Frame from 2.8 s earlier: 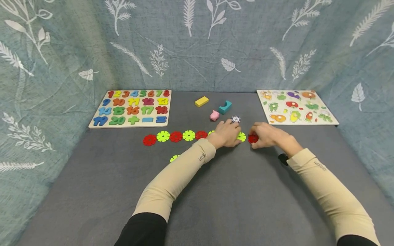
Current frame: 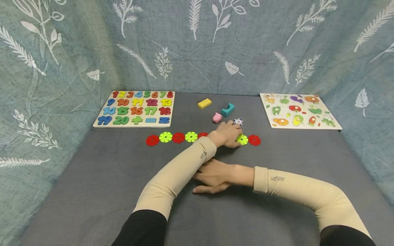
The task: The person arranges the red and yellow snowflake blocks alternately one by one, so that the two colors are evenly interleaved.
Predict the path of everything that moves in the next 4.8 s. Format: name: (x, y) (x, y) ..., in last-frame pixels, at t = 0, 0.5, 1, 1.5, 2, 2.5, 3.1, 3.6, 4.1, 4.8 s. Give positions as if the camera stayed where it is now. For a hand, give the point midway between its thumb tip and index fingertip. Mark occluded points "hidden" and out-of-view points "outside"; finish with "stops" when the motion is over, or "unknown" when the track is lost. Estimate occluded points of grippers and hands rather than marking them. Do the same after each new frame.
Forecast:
yellow snowflake block: hidden hidden hidden (191, 182) (195, 184) (208, 189) (224, 196) (248, 174) (266, 151) (267, 141)
left hand: (232, 139) (232, 139) (232, 139) (233, 139) (237, 137) (240, 138) (243, 139) stops
right hand: (185, 181) (177, 182) (181, 183) (187, 181) (191, 182) (199, 188) (213, 197) (236, 174) (253, 152) (254, 141)

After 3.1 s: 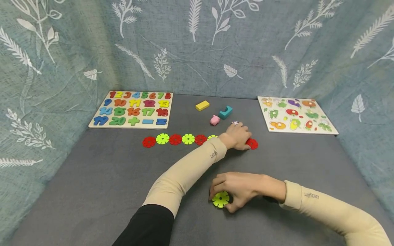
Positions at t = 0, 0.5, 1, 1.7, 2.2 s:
yellow snowflake block: (221, 199) (245, 177) (263, 154) (265, 144) (265, 144)
right hand: (210, 200) (233, 177) (250, 155) (252, 144) (251, 143)

